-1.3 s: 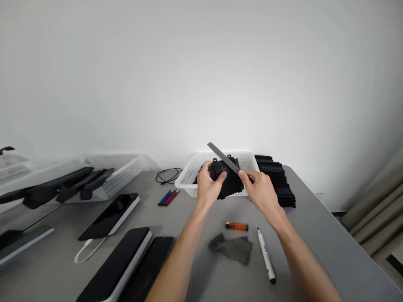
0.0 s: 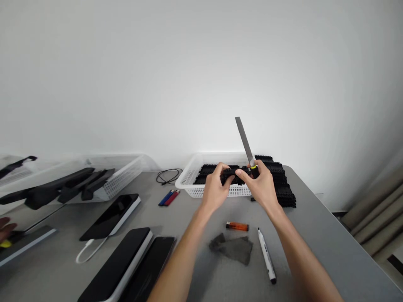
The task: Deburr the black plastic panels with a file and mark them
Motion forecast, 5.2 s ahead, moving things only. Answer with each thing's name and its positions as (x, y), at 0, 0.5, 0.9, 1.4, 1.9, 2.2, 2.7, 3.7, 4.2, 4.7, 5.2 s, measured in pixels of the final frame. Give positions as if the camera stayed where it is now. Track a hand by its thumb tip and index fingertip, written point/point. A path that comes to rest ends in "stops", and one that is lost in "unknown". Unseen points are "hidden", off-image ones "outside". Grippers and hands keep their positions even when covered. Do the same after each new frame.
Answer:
black plastic panel: (232, 175) (233, 181) (241, 184) (226, 168) (222, 180) (225, 181) (234, 168) (230, 162) stops
flat file with black and yellow handle: (249, 155) (251, 160) (258, 158) (242, 164) (248, 167) (254, 165) (262, 158) (267, 154) (247, 175) (248, 179) (251, 179)
left hand: (232, 175)/(230, 173) (231, 170)/(227, 163) (233, 171)/(231, 160) (222, 166)/(221, 163) (222, 172)/(218, 174) (222, 172)/(217, 177) (220, 166)/(225, 167) (223, 170)/(217, 158) stops
right hand: (239, 171)/(247, 170) (243, 168)/(245, 172) (249, 163)/(249, 168) (237, 171)/(241, 173) (243, 165)/(238, 173) (241, 169)/(242, 167) (249, 165)/(253, 166) (264, 159)/(261, 171) (244, 172)/(255, 188) (239, 175)/(255, 189) (242, 175)/(258, 188)

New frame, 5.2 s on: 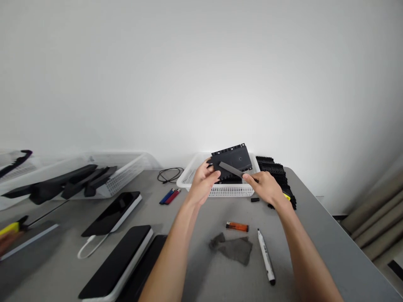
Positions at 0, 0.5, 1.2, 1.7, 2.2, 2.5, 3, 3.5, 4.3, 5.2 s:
black plastic panel: (231, 160) (226, 162) (224, 161) (241, 161) (229, 169) (224, 174) (224, 177) (223, 178) (224, 178) (229, 180)
flat file with black and yellow handle: (253, 180) (264, 176) (263, 176) (255, 173) (252, 176) (246, 179) (250, 186) (256, 186) (257, 186) (253, 177)
left hand: (224, 171)/(219, 156) (220, 165)/(214, 155) (217, 165)/(211, 155) (244, 176)/(236, 167) (234, 174)/(217, 156) (224, 175)/(213, 165) (218, 179)/(208, 168) (217, 178)/(206, 169) (220, 178)/(207, 168) (231, 181)/(223, 175)
right hand: (244, 175)/(260, 189) (255, 172)/(272, 184) (256, 172)/(273, 184) (243, 170)/(242, 171) (242, 180)/(240, 184) (240, 184)/(240, 189) (243, 183)/(249, 194) (244, 183)/(251, 193) (245, 182)/(251, 193) (235, 181)/(253, 188)

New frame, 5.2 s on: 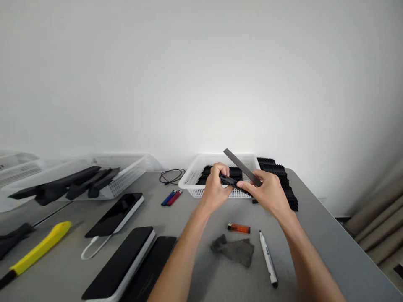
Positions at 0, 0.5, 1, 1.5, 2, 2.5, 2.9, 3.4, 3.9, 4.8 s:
black plastic panel: (231, 181) (229, 177) (233, 172) (228, 175) (231, 176) (231, 177) (231, 176) (236, 178) (236, 177) (229, 174)
flat file with black and yellow handle: (255, 179) (269, 181) (262, 176) (260, 180) (264, 182) (265, 183) (270, 173) (267, 175) (270, 175) (286, 246)
left hand: (233, 183)/(225, 177) (221, 179)/(214, 177) (230, 177)/(219, 156) (221, 176)/(219, 169) (224, 179)/(224, 173) (222, 178)/(221, 173) (224, 177)/(220, 169) (232, 182)/(235, 173) (230, 174)/(228, 162) (224, 176)/(226, 166)
right hand: (237, 182)/(255, 189) (249, 172)/(255, 183) (248, 173)/(253, 175) (253, 175)/(267, 188) (252, 178)/(264, 192) (255, 178)/(269, 192) (257, 171)/(266, 181) (245, 176)/(259, 179) (262, 170)/(260, 173) (280, 237)/(275, 234)

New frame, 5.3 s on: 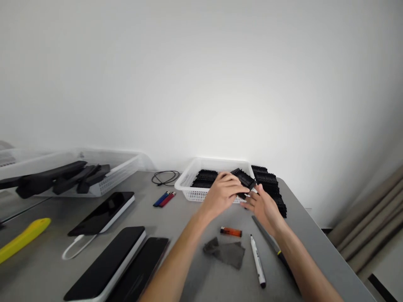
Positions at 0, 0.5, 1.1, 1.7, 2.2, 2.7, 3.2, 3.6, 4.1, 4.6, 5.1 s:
black plastic panel: (242, 182) (228, 185) (223, 181) (227, 181) (226, 191) (223, 183) (209, 176) (222, 183) stops
gray abrasive cloth: (225, 253) (225, 253) (223, 248) (232, 220) (251, 173) (239, 167) (227, 185) (237, 170) (237, 169) (229, 182) (240, 169)
left hand: (236, 189)/(250, 192) (229, 171)/(232, 172) (221, 167)/(224, 169) (219, 175)/(209, 165) (228, 187)/(228, 180) (225, 178)/(225, 173) (195, 160)/(216, 163) (210, 162)/(227, 167) (214, 163)/(228, 168) (209, 162)/(226, 165) (213, 164)/(230, 166)
right hand: (257, 188)/(248, 186) (241, 186)/(240, 185) (225, 251)/(216, 247) (235, 190)/(237, 198) (250, 176)/(247, 170) (240, 177)/(236, 163) (231, 195)/(223, 184) (238, 184)/(232, 167) (243, 182)/(234, 168) (231, 195)/(227, 181) (245, 185)/(235, 170)

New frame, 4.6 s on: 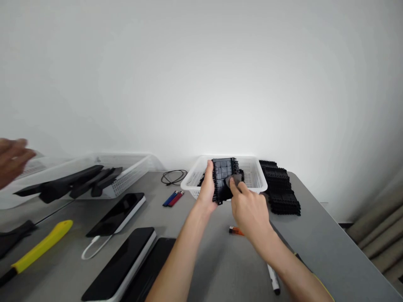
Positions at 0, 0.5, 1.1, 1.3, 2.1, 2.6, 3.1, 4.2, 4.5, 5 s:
black plastic panel: (225, 180) (227, 181) (222, 177) (224, 178) (229, 179) (236, 188) (226, 177) (226, 176) (229, 179) (231, 183)
gray abrasive cloth: (234, 180) (244, 167) (228, 188) (233, 191) (232, 189) (240, 168) (228, 197) (237, 173) (250, 167) (250, 167)
left hand: (211, 161)/(230, 163) (215, 162)/(234, 164) (203, 161)/(230, 163) (206, 161)/(232, 163) (211, 163)/(236, 165) (223, 164)/(244, 168) (209, 161)/(234, 163) (222, 162)/(227, 163) (226, 165)/(226, 164) (230, 168)/(230, 166)
right hand: (237, 195)/(231, 179) (250, 185)/(238, 168) (233, 204)/(225, 189) (238, 198)/(230, 199) (234, 205)/(224, 193) (244, 186)/(235, 166) (236, 209)/(220, 195) (241, 187)/(233, 168) (254, 177)/(245, 163) (253, 179)/(244, 166)

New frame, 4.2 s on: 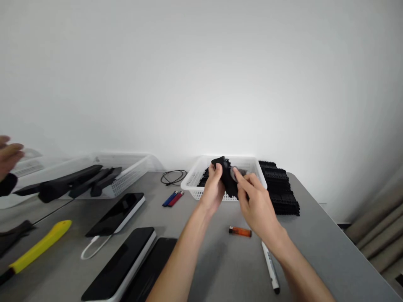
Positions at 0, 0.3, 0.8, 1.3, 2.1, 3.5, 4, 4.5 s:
black plastic panel: (225, 176) (228, 179) (231, 184) (220, 177) (222, 179) hidden (230, 180) hidden
gray abrasive cloth: (237, 174) (249, 168) (250, 168) (247, 179) (234, 200) (241, 171) (234, 192) (235, 193)
left hand: (222, 163)/(227, 163) (226, 166)/(226, 165) (230, 169)/(230, 166) (218, 164)/(216, 164) (216, 164)/(217, 162) unknown
right hand: (241, 188)/(232, 169) (254, 177)/(244, 163) (253, 180)/(243, 167) (257, 190)/(241, 182) (243, 206)/(226, 211) (245, 184)/(232, 176) (246, 200)/(228, 199) (245, 199)/(227, 199)

